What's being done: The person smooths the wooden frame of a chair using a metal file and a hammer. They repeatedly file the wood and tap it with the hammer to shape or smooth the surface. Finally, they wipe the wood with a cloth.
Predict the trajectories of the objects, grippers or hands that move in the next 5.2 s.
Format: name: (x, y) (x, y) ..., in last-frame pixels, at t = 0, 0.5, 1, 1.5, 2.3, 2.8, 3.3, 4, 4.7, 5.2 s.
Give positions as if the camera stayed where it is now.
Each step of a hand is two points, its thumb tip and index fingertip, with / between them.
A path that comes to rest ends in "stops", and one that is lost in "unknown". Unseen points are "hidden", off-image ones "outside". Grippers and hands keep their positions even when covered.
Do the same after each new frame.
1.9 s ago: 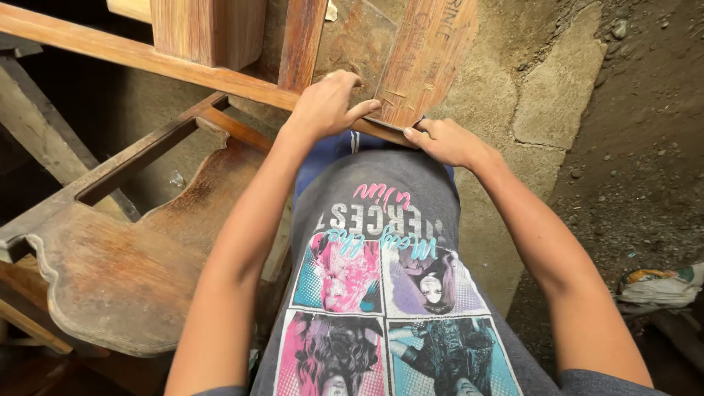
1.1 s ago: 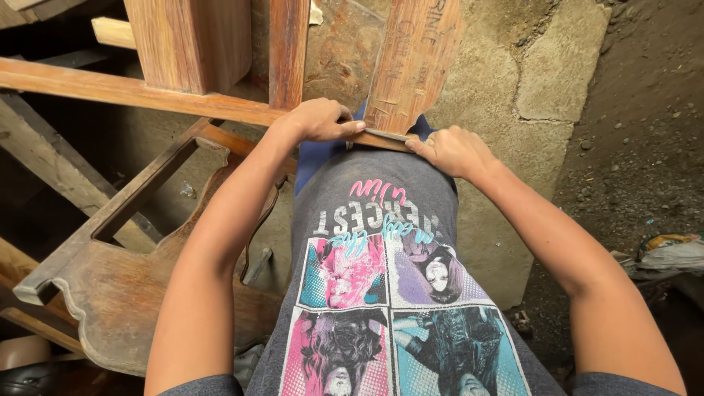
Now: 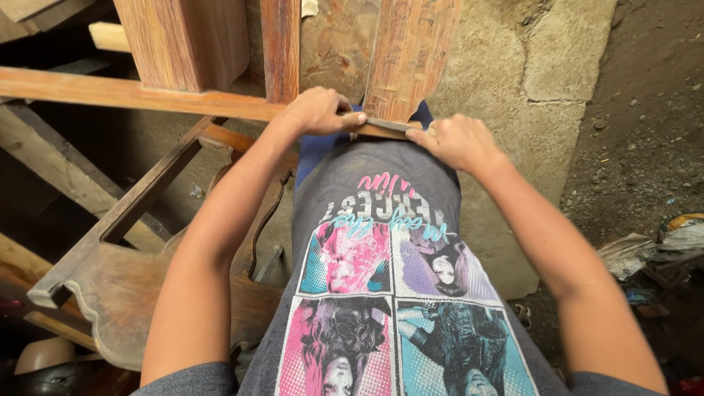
wooden chair frame with slats: (280, 53) (282, 52) (278, 55) (277, 48) (279, 36) (275, 49) (278, 50) (279, 55) stops
knife-like metal file with wooden handle: (398, 128) (402, 125) (401, 126) (403, 129) (405, 128) (401, 130) (398, 127) (395, 123) (409, 122) (416, 129)
left hand: (366, 119)/(351, 118) (368, 116)/(351, 117) (368, 124)/(345, 120) (372, 123)/(346, 122) (373, 123)/(342, 124) (364, 138)/(343, 120) (364, 118)/(351, 115) (363, 97)/(340, 123) (381, 108)/(334, 115) (375, 100)/(328, 104)
right hand: (408, 135)/(440, 146) (409, 132)/(441, 136) (411, 133)/(444, 144) (409, 138)/(440, 143) (411, 135)/(441, 144) (414, 139)/(448, 148) (411, 134)/(444, 154) (408, 131)/(435, 154) (414, 135)/(446, 135) (435, 135)/(460, 131)

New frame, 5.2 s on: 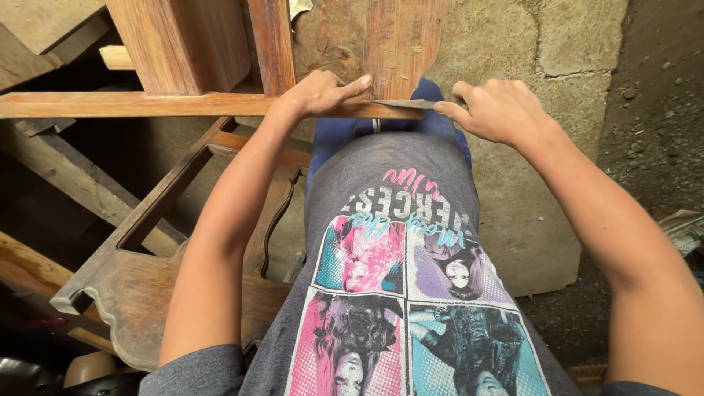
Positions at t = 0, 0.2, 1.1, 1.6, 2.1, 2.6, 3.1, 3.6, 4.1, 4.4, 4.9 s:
knife-like metal file with wooden handle: (418, 105) (418, 106) (420, 113) (413, 111) (414, 110) (408, 111) (409, 107) (405, 108) (405, 103) (401, 107) (404, 98)
left hand: (372, 79)/(324, 90) (378, 109)/(351, 108) (391, 109)/(356, 105) (390, 114)/(355, 107) (389, 110)/(357, 106) (387, 115)/(355, 109) (388, 108)/(356, 105) (386, 110)/(356, 107) (385, 117)/(347, 106) (380, 105)/(342, 107) (385, 113)/(341, 109)
right hand: (439, 108)/(466, 102) (430, 107)/(463, 122) (427, 116)/(456, 122) (423, 114)/(454, 129) (423, 120)/(456, 121) (416, 114)/(447, 125) (415, 121)/(448, 119) (416, 111)/(445, 119) (417, 117)/(447, 119) (412, 111)/(445, 116) (415, 114)/(440, 120)

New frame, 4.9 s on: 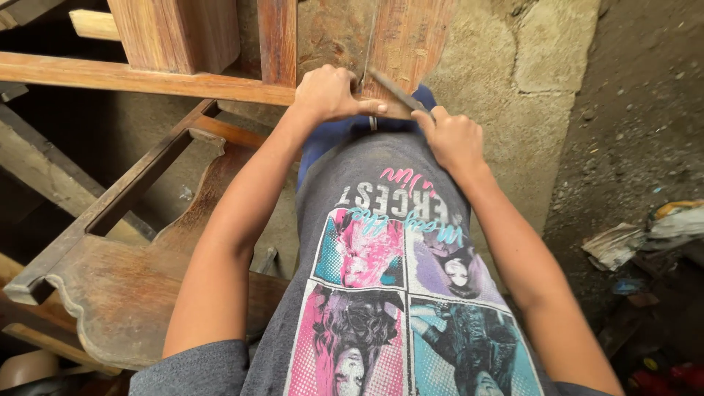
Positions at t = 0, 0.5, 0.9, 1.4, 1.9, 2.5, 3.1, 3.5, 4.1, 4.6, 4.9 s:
wooden chair frame with slats: (278, 42) (283, 27) (282, 16) (282, 19) (284, 26) (281, 45) (289, 30) (288, 35) (285, 22) (287, 37) (293, 43)
knife-like metal file with wooden handle: (405, 98) (503, 8) outside outside (441, 12) (426, 46) (431, 70) (430, 78) (425, 74) outside outside
left hand: (390, 111)/(343, 102) (369, 52)/(348, 86) (323, 116)/(318, 126) (343, 83)/(365, 95) (328, 103)/(355, 92) (311, 96)/(356, 89) (321, 89)/(353, 83) (316, 92)/(345, 86) (310, 88)/(341, 86) (309, 91)/(341, 82) (310, 101)/(332, 84)
right hand: (415, 115)/(437, 124) (472, 28)/(478, 41) outside/(453, 23) outside (472, 35)/(472, 34) (435, 65)/(442, 65) (445, 79)/(473, 79) (440, 89)/(464, 88) (434, 84)/(452, 75) outside (432, 6)/outside

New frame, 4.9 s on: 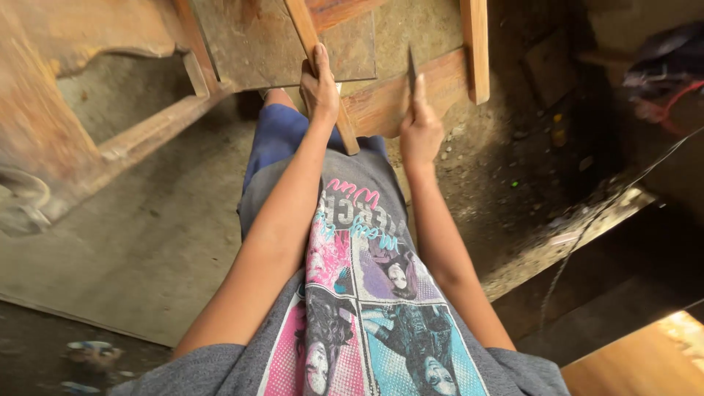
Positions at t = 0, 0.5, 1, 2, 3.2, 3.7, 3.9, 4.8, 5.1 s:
wooden chair frame with slats: (352, 6) outside outside outside outside outside outside outside outside
knife-like metal file with wooden handle: (414, 77) (512, 91) (487, 74) (472, 69) (359, 99) (335, 103) (327, 109) (349, 96) (331, 100)
left hand: (317, 49)/(329, 62) (314, 36)/(318, 55) (297, 36)/(288, 43) (286, 83)/(304, 85) (256, 53)/(294, 69) (258, 55)/(293, 82) (255, 47)/(292, 82) (264, 57)/(291, 77) (267, 49)/(297, 80)
right hand: (418, 106)/(422, 79) (476, 78)/(496, 86) (457, 59)/(459, 80) (452, 89)/(438, 96) (356, 107)/(363, 123) (334, 109)/(342, 123) (328, 115)/(335, 126) (345, 104)/(346, 116) (329, 110)/(329, 119)

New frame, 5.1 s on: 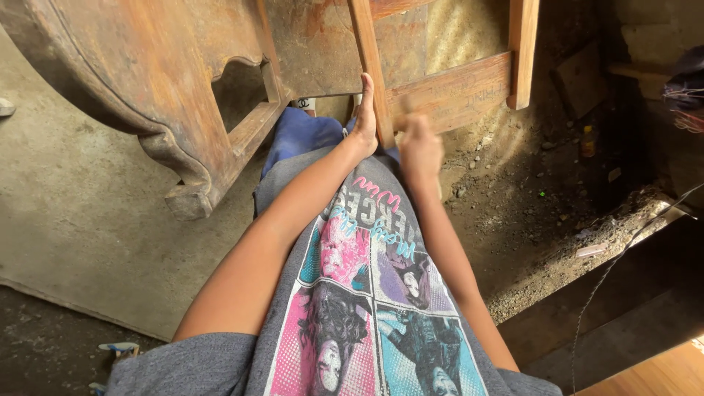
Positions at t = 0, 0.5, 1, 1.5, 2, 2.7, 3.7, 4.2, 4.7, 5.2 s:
wooden chair frame with slats: (427, 6) (424, 15) (426, 14) (427, 12) (428, 13) (420, 6) outside outside outside outside
knife-like metal file with wooden handle: (407, 110) (408, 109) (418, 107) (421, 107) (417, 108) (422, 105) (414, 120) (412, 121) (445, 110) (421, 98)
left hand: (372, 64)/(375, 92) (361, 77)/(385, 78) (372, 58)/(380, 83) (370, 62)/(375, 84) (374, 60)/(376, 85) (372, 64)/(381, 75) (372, 71)/(396, 85) (374, 68)/(396, 82) (365, 70)/(408, 88) (382, 57)/(393, 83)
right hand: (406, 120)/(402, 129) (409, 118)/(406, 123) (414, 115)/(408, 121) (417, 118)/(413, 126) (413, 116)/(413, 129) (423, 114)/(421, 126) (414, 117)/(414, 131) (405, 117)/(408, 129) (447, 97)/(426, 110) (419, 120)/(418, 132)

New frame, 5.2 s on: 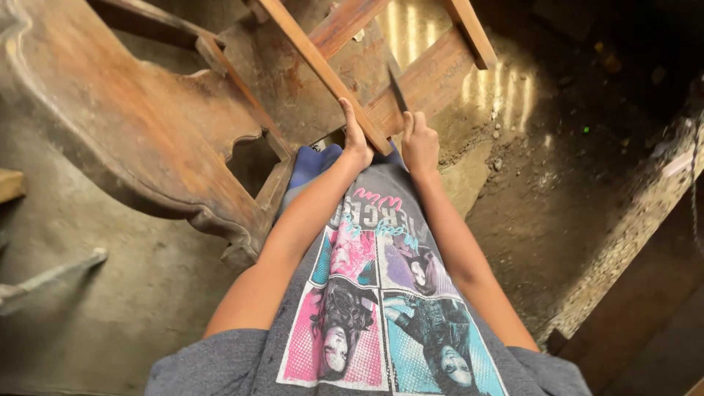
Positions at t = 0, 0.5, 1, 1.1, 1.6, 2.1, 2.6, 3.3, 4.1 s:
wooden chair frame with slats: (350, 20) (356, 14) (357, 7) (355, 10) (357, 11) (353, 17) (355, 17) (346, 24) outside
knife-like metal file with wooden handle: (399, 97) (397, 108) (402, 100) (400, 102) (400, 106) (406, 106) (396, 115) (388, 118) outside
right hand: (406, 115)/(412, 126) (398, 125)/(404, 135) (410, 117)/(409, 121) (402, 121)/(399, 125) (403, 126)/(402, 129) (406, 125)/(407, 130) (402, 132)/(406, 137) (395, 131)/(409, 142) (487, 22)/(496, 43)

